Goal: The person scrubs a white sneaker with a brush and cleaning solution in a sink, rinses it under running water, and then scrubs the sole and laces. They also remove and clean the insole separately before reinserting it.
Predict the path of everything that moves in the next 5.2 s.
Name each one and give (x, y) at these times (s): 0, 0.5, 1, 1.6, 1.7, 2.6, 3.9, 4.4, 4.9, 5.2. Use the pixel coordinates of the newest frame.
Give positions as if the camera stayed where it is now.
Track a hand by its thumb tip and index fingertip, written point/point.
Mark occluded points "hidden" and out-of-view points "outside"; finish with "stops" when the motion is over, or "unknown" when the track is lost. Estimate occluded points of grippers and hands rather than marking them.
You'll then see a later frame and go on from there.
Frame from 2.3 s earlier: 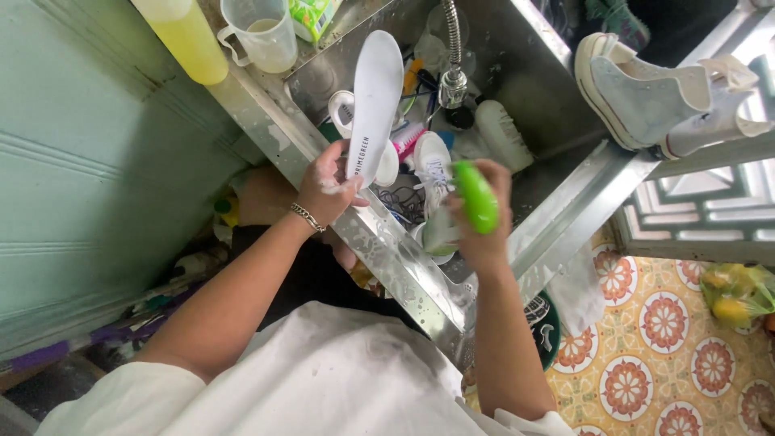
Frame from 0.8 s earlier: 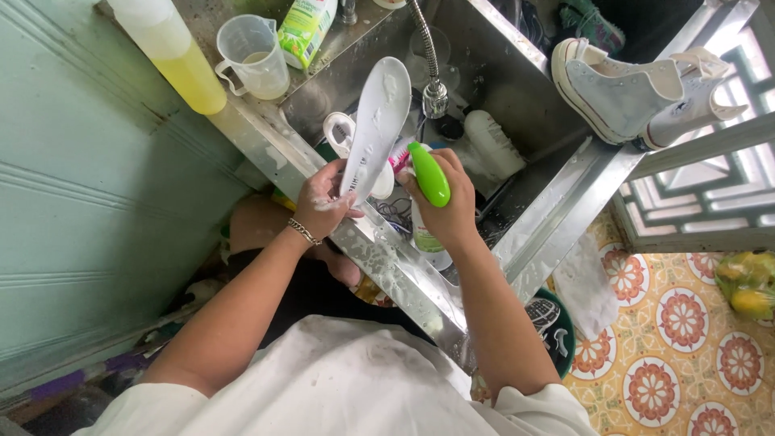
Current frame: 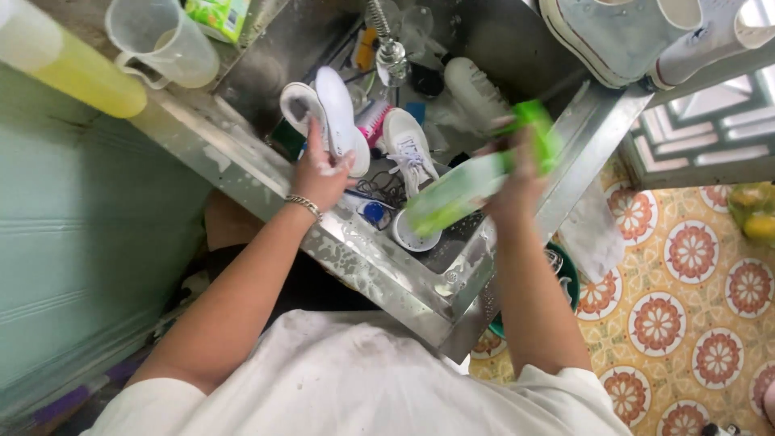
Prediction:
white insole: (339, 119) (354, 105) stops
green spray bottle: (478, 179) (463, 165) (544, 154) (452, 174) (434, 171) (473, 223) (429, 229) (465, 153) (401, 113) (401, 113)
white sneaker with lavender laces: (411, 151) (411, 151) (408, 149) (392, 102) (379, 107) (418, 112) (376, 128) (343, 128) (378, 177) (356, 187)
left hand: (358, 157)/(318, 120) (444, 203)/(434, 162) (427, 153)/(389, 152) (390, 145)/(369, 122) (375, 151)/(353, 126) (407, 176)/(388, 139) (367, 124)/(393, 133) (348, 182)/(318, 140) (330, 220)/(340, 196) (296, 213)/(286, 232)
right hand: (549, 120)/(522, 117) (486, 114)/(475, 108) (614, 123)/(593, 110) (481, 130)/(474, 124) (437, 138)/(440, 143) (472, 213)/(472, 212) (398, 237)/(421, 228) (449, 138)/(496, 121) (353, 228)/(369, 235) (331, 231)/(339, 242)

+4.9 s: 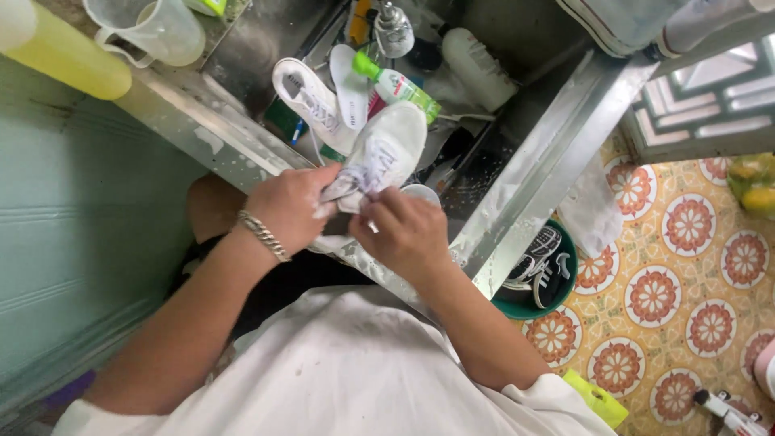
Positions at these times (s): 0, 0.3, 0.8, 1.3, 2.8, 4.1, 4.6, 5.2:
white sneaker with lavender laces: (378, 157) (356, 168) (344, 180) (323, 215) (374, 202) (397, 191) (401, 193) (371, 197)
white scrub brush with grey grip: (466, 117) (466, 117) (466, 117) (453, 118) (458, 179) (411, 220) (473, 177) (487, 187)
left hand: (330, 203)/(340, 178) (295, 196)/(286, 215) (300, 213)/(284, 213) (245, 234)/(278, 211) (315, 204)/(349, 195) (313, 178)/(343, 185) (342, 193)/(334, 187) (354, 236)/(352, 208)
right hand: (354, 211)/(370, 218) (331, 214)/(340, 225) (310, 226)/(317, 231) (470, 131)/(473, 130) (463, 198)/(463, 170) (408, 214)/(415, 216) (449, 184)/(455, 191) (460, 194)/(467, 197)

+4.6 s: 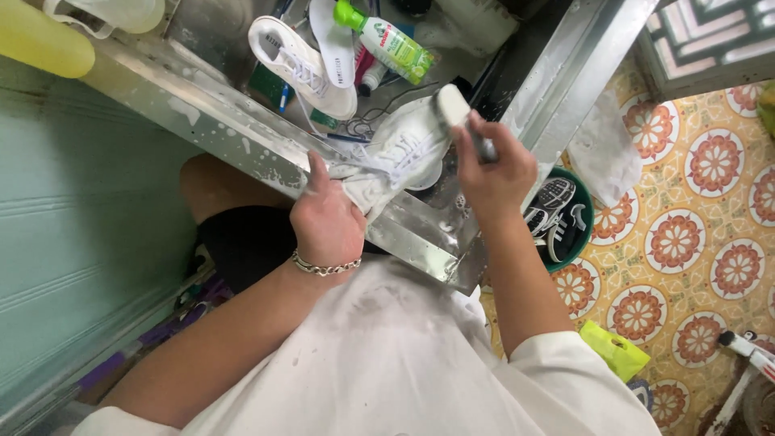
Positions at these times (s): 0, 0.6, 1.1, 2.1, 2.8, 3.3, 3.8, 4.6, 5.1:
white sneaker with lavender laces: (394, 151) (368, 161) (369, 182) (373, 192) (375, 192) (371, 189) (375, 175) (370, 187) (370, 182)
white scrub brush with grey grip: (467, 124) (481, 132) (428, 190) (490, 130) (472, 124) (534, 133) (535, 149) (537, 148) (518, 164)
left hand: (328, 155)/(324, 152) (353, 203)/(349, 176) (408, 245)/(395, 208) (387, 262)/(386, 229) (383, 257)/(377, 246) (367, 246)/(370, 213) (349, 224)/(365, 213) (354, 233)/(358, 224) (354, 236)/(358, 227)
right hand: (444, 137)/(452, 144) (457, 147)/(466, 149) (417, 191)/(430, 193) (444, 161)/(473, 162) (442, 159)/(464, 151) (493, 158)/(510, 159) (463, 184)/(501, 174) (479, 173)/(502, 163) (449, 183)/(465, 164)

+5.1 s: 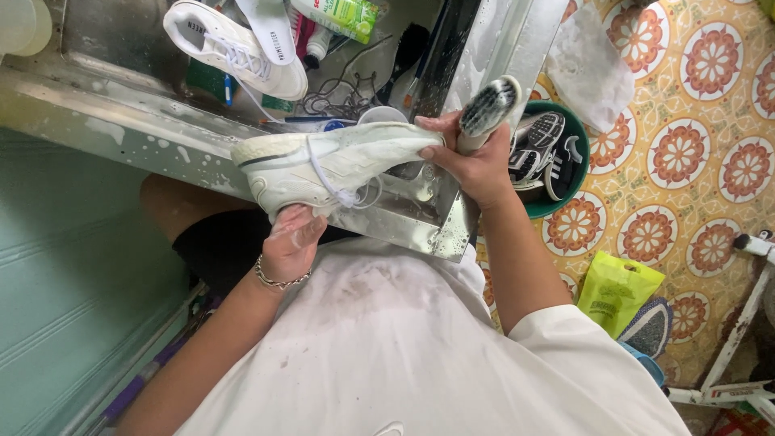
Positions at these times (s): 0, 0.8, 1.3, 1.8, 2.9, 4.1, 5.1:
white sneaker with lavender laces: (332, 165) (339, 167) (337, 170) (340, 170) (336, 174) (356, 166) (341, 142)
white scrub brush with grey grip: (486, 114) (403, 187) (365, 203) (395, 190) (409, 182) (385, 163) (398, 163)
left hand: (330, 225)/(331, 215) (372, 226)/(365, 193) (389, 240)/(374, 189) (389, 240)/(371, 191) (379, 244)/(371, 183) (411, 245)/(384, 202) (362, 234)/(361, 214)
right hand: (416, 149)/(429, 124) (411, 166)/(420, 168) (396, 190)/(386, 186) (401, 191)/(410, 181) (393, 174)/(420, 168) (375, 179)/(386, 177) (394, 174)/(404, 168)

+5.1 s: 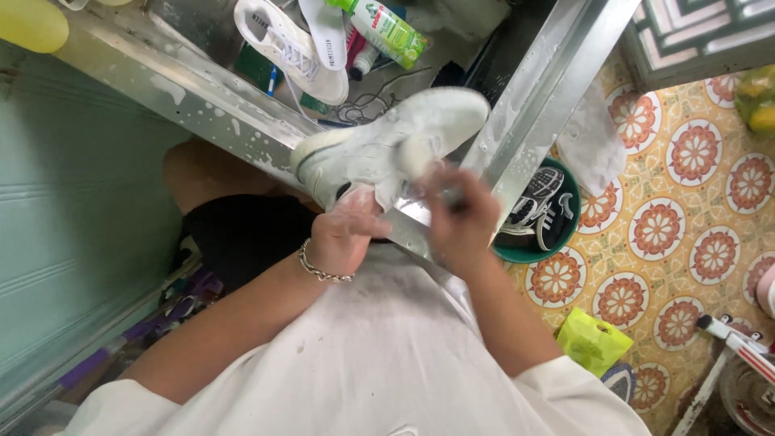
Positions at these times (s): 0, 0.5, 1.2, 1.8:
white sneaker with lavender laces: (385, 145) (395, 143) (344, 115) (372, 116)
white scrub brush with grey grip: (431, 174) (448, 155) (460, 129) (471, 106)
left hand: (386, 232)/(389, 214) (306, 168)/(369, 140) (271, 152)/(316, 124) (315, 153)/(360, 123)
right hand: (425, 183)/(436, 180) (432, 177)/(437, 173) (421, 159)/(422, 158) (462, 119)/(468, 109)

